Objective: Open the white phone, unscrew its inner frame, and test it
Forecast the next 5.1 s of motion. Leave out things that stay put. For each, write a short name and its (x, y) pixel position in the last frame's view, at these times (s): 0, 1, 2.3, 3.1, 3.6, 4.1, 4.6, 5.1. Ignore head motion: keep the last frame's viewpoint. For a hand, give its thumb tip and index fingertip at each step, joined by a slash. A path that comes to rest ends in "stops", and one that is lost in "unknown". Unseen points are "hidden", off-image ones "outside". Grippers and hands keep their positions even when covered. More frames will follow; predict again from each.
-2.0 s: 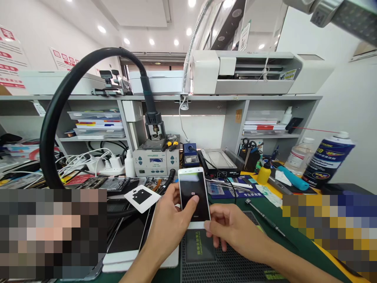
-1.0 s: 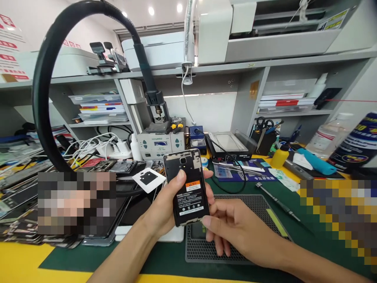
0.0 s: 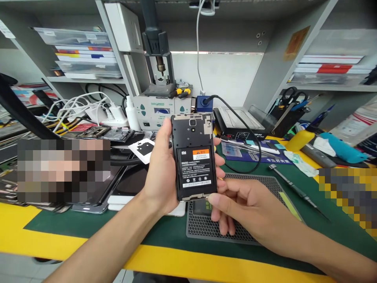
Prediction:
white smartphone: (194, 156) (196, 157) (196, 160) (200, 170) (216, 157) (219, 159) (226, 166) (233, 172)
black inner phone frame: (194, 153) (195, 153) (195, 155) (201, 167) hidden hidden hidden hidden
left hand: (171, 118)/(220, 141) (174, 120)/(203, 131) (175, 120)/(200, 131) (179, 128)/(212, 147) (192, 133)/(198, 136) (189, 127)/(201, 128) (197, 130)/(207, 130) (203, 133)/(210, 134)
right hand: (205, 199)/(215, 216) (208, 197)/(218, 213) (208, 203)/(216, 213) (194, 216)/(199, 176) (235, 156)/(208, 176) (236, 150)/(201, 173) (240, 151)/(201, 176) (243, 151)/(205, 178)

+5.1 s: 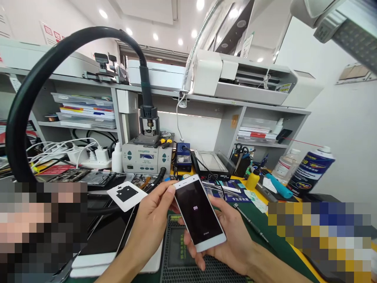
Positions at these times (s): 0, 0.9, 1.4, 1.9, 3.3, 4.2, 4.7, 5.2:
white smartphone: (199, 213) (198, 215) (197, 206) (198, 209) (200, 208) (203, 205) (203, 209) (203, 209)
left hand: (176, 184)/(183, 181) (178, 184)/(183, 181) (196, 213)/(180, 176) (201, 222)/(184, 177) (190, 219)/(184, 181) (189, 216)/(182, 182) (187, 220)/(184, 183) (191, 212)/(184, 184)
right hand: (206, 195)/(178, 221) (206, 198)/(179, 219) (195, 222)/(191, 210) (200, 226)/(195, 199) (212, 218)/(205, 189) (216, 215)/(210, 186) (217, 218)/(209, 188) (214, 219)/(207, 191)

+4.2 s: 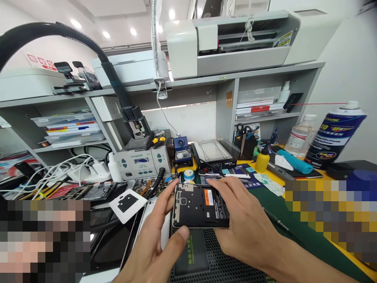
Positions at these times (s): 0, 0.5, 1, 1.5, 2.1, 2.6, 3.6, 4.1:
white smartphone: (201, 206) (201, 210) (201, 210) (201, 210) (200, 209) (199, 204) (200, 215) (201, 217)
left hand: (183, 222)/(174, 183) (181, 228)/(175, 185) (182, 220)/(175, 186) (180, 215)/(175, 187) (180, 208)/(181, 188) (178, 205)/(179, 183) (168, 192)/(183, 207) (168, 194)/(182, 205)
right hand: (219, 212)/(207, 182) (220, 216)/(206, 184) (218, 217)/(204, 189) (214, 221)/(201, 198) (217, 223)/(199, 205) (216, 230)/(202, 218) (205, 188)/(185, 226) (205, 189)/(188, 230)

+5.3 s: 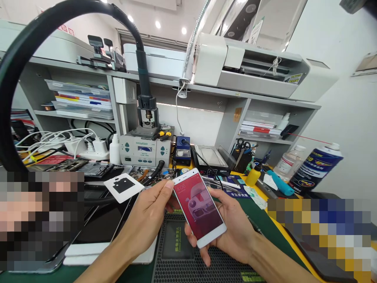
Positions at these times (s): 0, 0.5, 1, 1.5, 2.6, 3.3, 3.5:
left hand: (176, 182)/(176, 205) (188, 200)/(191, 184) (198, 204)/(187, 185) (198, 206)/(189, 186) (189, 208)/(188, 195) (187, 212)/(190, 194) (195, 204)/(192, 192)
right hand: (205, 188)/(182, 211) (206, 187)/(182, 211) (203, 190)/(182, 198) (204, 189)/(183, 199) (205, 187)/(181, 205) (206, 187)/(181, 202) (205, 190)/(184, 200)

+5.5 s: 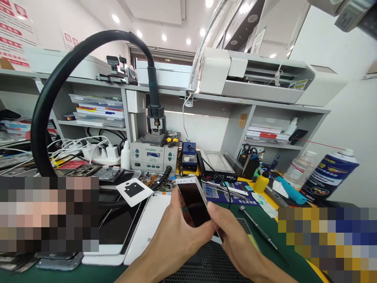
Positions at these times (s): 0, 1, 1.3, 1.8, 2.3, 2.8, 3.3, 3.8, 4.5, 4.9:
left hand: (216, 213)/(202, 199) (203, 246)/(213, 207) (209, 235)/(215, 204) (207, 221)/(201, 204) (206, 227)/(201, 202) (202, 215)/(201, 199) (201, 218)/(198, 196) (201, 220)/(199, 197) (199, 217)/(196, 202) (199, 217)/(197, 205)

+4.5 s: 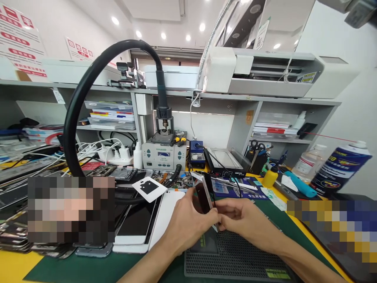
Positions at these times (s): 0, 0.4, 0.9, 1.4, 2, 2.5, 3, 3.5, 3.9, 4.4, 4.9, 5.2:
white smartphone: (204, 200) (204, 202) (208, 210) (217, 213) (211, 217) (216, 224) (217, 225) (206, 207) (208, 207) (214, 221) (213, 221) (206, 213)
black inner phone frame: hidden hidden (211, 208) (224, 211) (224, 217) (226, 217) (229, 218) (212, 199) (210, 198) (220, 211) (222, 219) (220, 214)
left hand: (214, 210)/(209, 196) (214, 210)/(211, 199) (219, 235)/(220, 212) (222, 246)/(228, 205) (220, 248)/(223, 207) (226, 243)/(228, 218) (225, 236)/(229, 214) (217, 209)/(217, 195) (218, 215)/(216, 204) (226, 232)/(220, 217) (226, 233)/(225, 207) (215, 226)/(217, 203)
right hand: (214, 218)/(203, 209) (213, 222)/(207, 218) (226, 212)/(221, 178) (239, 221)/(229, 198) (243, 226)/(231, 203) (249, 223)/(236, 197) (247, 220)/(233, 198) (219, 225)/(213, 184) (215, 222)/(210, 188) (222, 212)/(213, 196) (220, 215)/(217, 199) (222, 231)/(214, 204)

